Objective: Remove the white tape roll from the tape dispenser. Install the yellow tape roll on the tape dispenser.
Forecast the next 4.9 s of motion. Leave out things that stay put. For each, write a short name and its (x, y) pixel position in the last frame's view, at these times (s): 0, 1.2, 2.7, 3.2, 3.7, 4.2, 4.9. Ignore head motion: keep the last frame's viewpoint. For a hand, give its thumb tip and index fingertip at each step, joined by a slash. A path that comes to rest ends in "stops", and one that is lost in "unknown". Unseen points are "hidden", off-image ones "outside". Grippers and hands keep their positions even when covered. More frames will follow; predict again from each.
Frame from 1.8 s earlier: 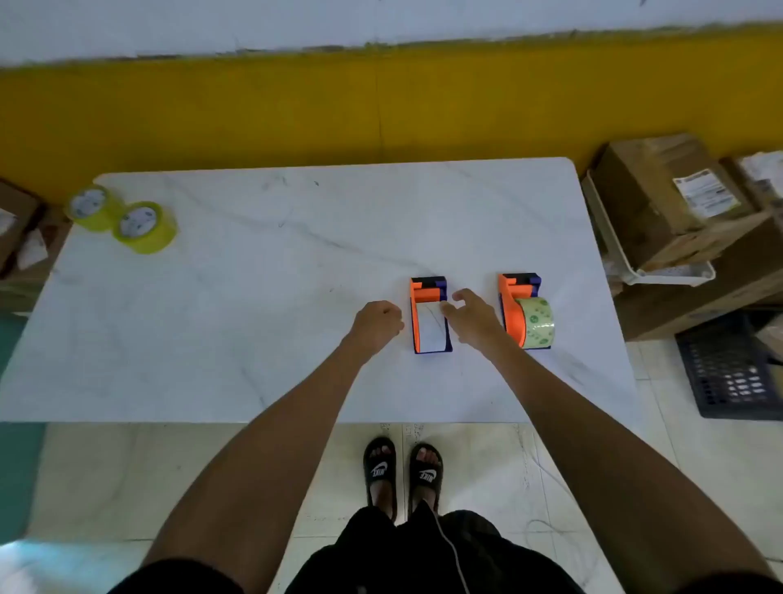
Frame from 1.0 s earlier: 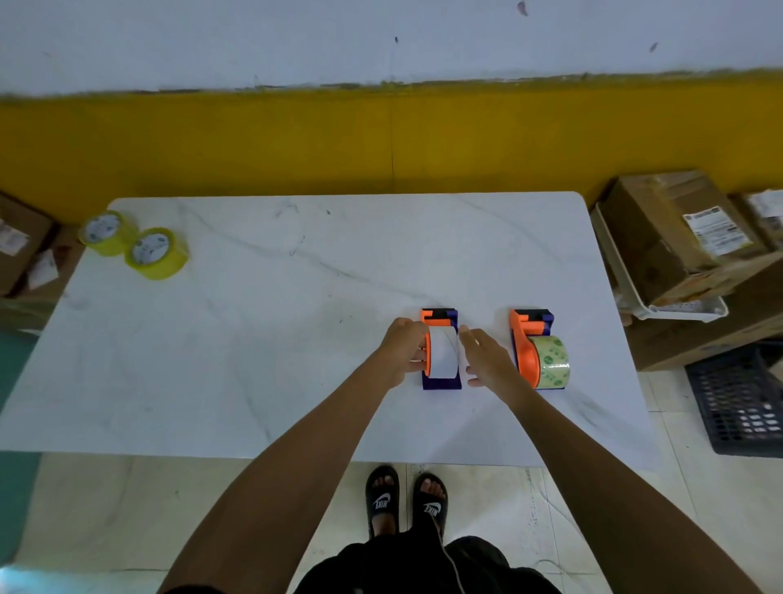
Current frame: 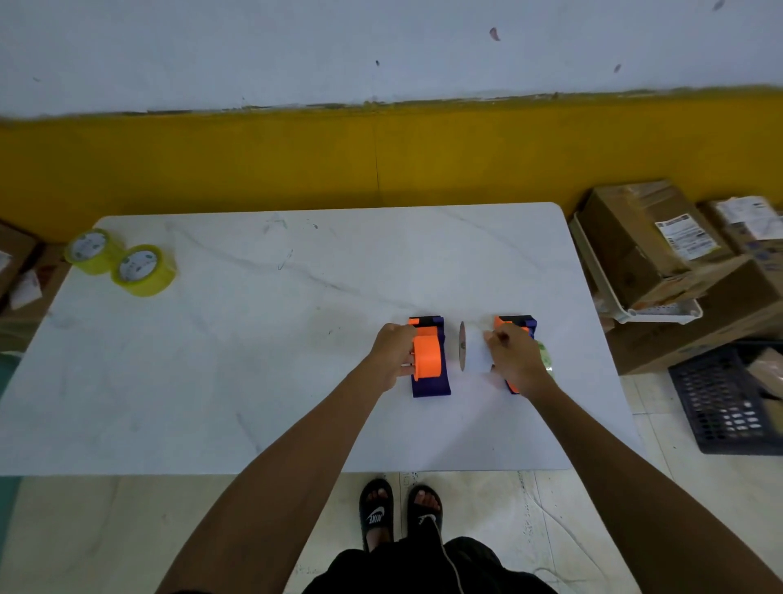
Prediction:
white tape roll: (477, 347) (285, 311) (174, 261) (183, 252) (193, 262) stops
yellow tape roll: (144, 269) (144, 269) (144, 269) (144, 269) (144, 269) (143, 266) (154, 228)
left hand: (413, 336)/(420, 335) (264, 316)/(273, 307) (153, 257)/(159, 255) (181, 261)/(188, 261) (188, 274)/(195, 268) (139, 280)/(139, 284) (128, 220)/(135, 226)
right hand: (493, 335)/(494, 349) (287, 288)/(298, 303) (169, 242)/(182, 253) (218, 248)/(222, 251) (213, 247)/(221, 254) (223, 260)/(229, 269) (155, 216)/(157, 220)

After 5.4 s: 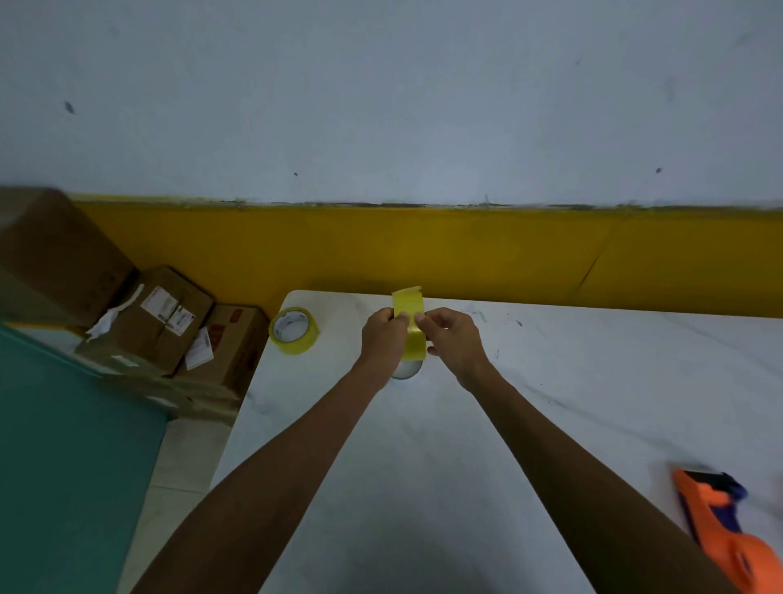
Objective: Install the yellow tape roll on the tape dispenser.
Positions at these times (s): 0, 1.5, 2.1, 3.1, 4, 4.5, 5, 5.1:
yellow tape roll: (410, 323) (660, 539) outside outside outside outside (782, 573) (782, 574)
orange and blue tape dispenser: (724, 529) (724, 529) (724, 529) (711, 524) (697, 520) (699, 521) (696, 524) (697, 527)
left hand: (402, 313)/(409, 321) (698, 548)/(666, 527) outside outside (767, 565)/outside outside outside outside
right hand: (418, 312)/(415, 323) (725, 551)/(695, 561) outside outside outside outside outside/(771, 509) (766, 504)/(754, 509)

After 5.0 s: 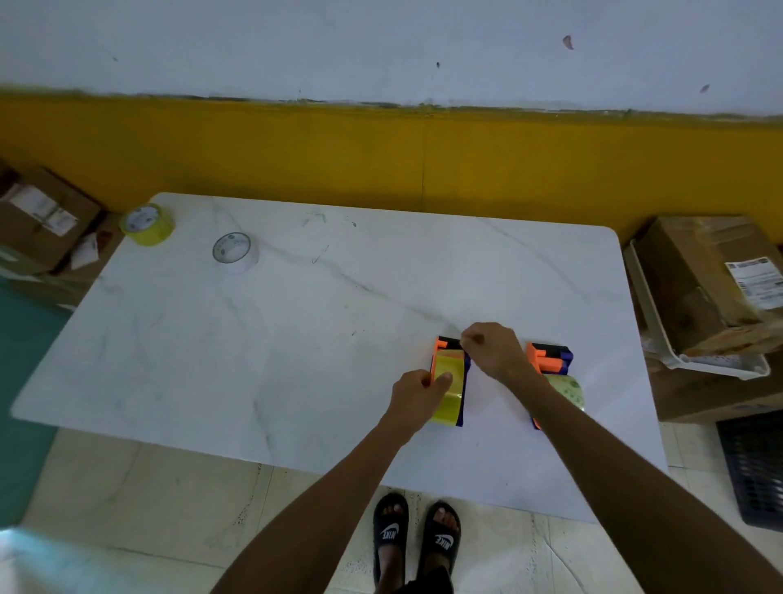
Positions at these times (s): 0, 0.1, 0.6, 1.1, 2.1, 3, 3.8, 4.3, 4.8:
yellow tape roll: (449, 387) (448, 387) (448, 387) (445, 400) (424, 399) (439, 386) stops
orange and blue tape dispenser: (449, 378) (449, 380) (447, 379) (448, 388) (437, 385) (462, 367) (437, 374) stops
left hand: (447, 374)/(428, 393) (447, 373)/(426, 393) (449, 362)/(423, 385) (468, 378)/(430, 396) (433, 423)/(414, 408) (466, 397)/(434, 393) (465, 348)/(438, 369) (460, 358)/(431, 373) (438, 335)/(422, 330)
right hand: (467, 339)/(461, 347) (456, 342)/(454, 349) (451, 352)/(461, 363) (470, 330)/(473, 330) (484, 333)/(488, 343) (482, 318)/(473, 318) (462, 379)/(427, 390) (477, 387)/(456, 421) (494, 354)/(487, 368)

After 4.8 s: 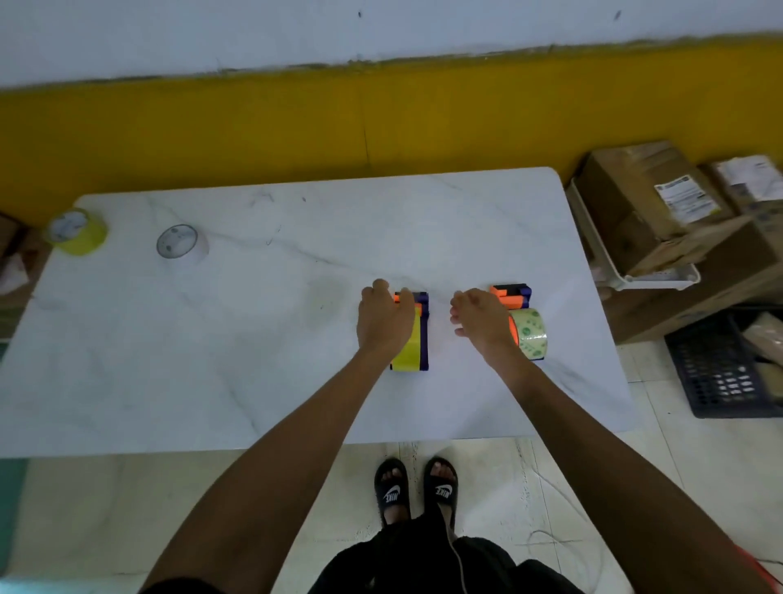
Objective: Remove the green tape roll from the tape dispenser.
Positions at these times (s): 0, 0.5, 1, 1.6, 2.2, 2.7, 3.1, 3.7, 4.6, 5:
green patterned tape roll: (530, 333) (530, 333) (530, 333) (530, 333) (521, 336) (556, 337) (563, 334) (569, 257) (243, 252) (19, 335)
orange and blue tape dispenser: (515, 317) (515, 317) (515, 317) (515, 317) (513, 320) (529, 326) (516, 324) (511, 313) stops
left hand: (402, 288)/(387, 288) (450, 143)/(443, 156) (492, 128)/(470, 135) (517, 283)/(522, 299) (516, 325)/(525, 331) (534, 329)/(534, 333) (511, 328)/(502, 309) (511, 264)/(516, 271) (211, 260)/(233, 263) outside
right hand: (458, 298)/(453, 311) (527, 143)/(513, 158) (584, 140)/(571, 139) (565, 295)/(561, 300) (541, 325)/(536, 339) (575, 326)/(571, 330) (582, 324)/(580, 328) (590, 247)/(591, 259) (239, 242)/(240, 253) outside/(3, 340)

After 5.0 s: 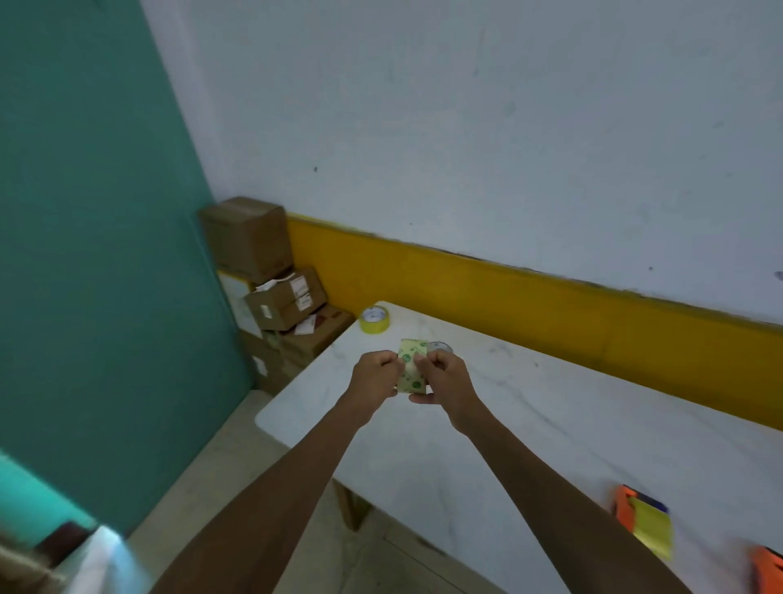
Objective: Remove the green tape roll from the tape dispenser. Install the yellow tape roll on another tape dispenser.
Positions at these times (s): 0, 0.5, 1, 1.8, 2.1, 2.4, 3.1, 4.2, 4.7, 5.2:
yellow tape roll: (374, 318) (374, 318) (374, 318) (374, 318) (374, 318) (374, 318) (374, 319) (404, 273) (457, 274) (603, 365)
green patterned tape roll: (414, 366) (414, 356) (436, 357) (393, 343) (392, 327) (395, 342) stops
left hand: (398, 363)/(408, 371) (403, 348)/(412, 355) (425, 349)/(434, 354) (386, 336)/(389, 344) (390, 333)/(380, 331) (391, 345)/(392, 351) (372, 317)/(376, 317) (393, 257)/(397, 257) (439, 255)/(441, 259) (584, 337)/(592, 346)
right hand: (418, 356)/(416, 365) (419, 345)/(416, 352) (441, 346)/(439, 353) (397, 333)/(394, 338) (400, 339)/(397, 343) (399, 358)/(397, 364) (406, 348)/(401, 351) (408, 262)/(410, 268) (443, 255)/(444, 274) (593, 347)/(588, 365)

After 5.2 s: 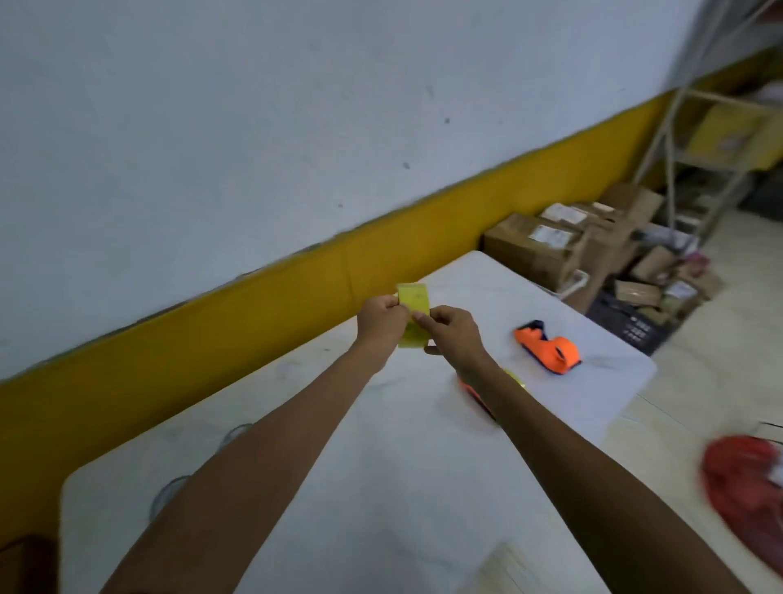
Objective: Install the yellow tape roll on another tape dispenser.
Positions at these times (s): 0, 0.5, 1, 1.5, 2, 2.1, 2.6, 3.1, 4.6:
yellow tape roll: (414, 315) (611, 338) (635, 323) (612, 309) (602, 303) (601, 305) (591, 315) (591, 312) (575, 342)
left hand: (405, 310)/(414, 311) (600, 332)/(605, 335) (622, 320)/(632, 321) (602, 308)/(603, 314) (592, 306)/(591, 308) (586, 306)/(582, 304) (561, 339)/(553, 344) (562, 331)/(561, 328) (561, 329)/(553, 339)
right hand: (417, 312)/(421, 328) (610, 335)/(610, 353) (635, 324)/(639, 338) (612, 311)/(616, 322) (600, 306)/(608, 308) (600, 309)/(606, 313) (591, 317)/(595, 324) (591, 317)/(596, 320) (544, 331)/(552, 330)

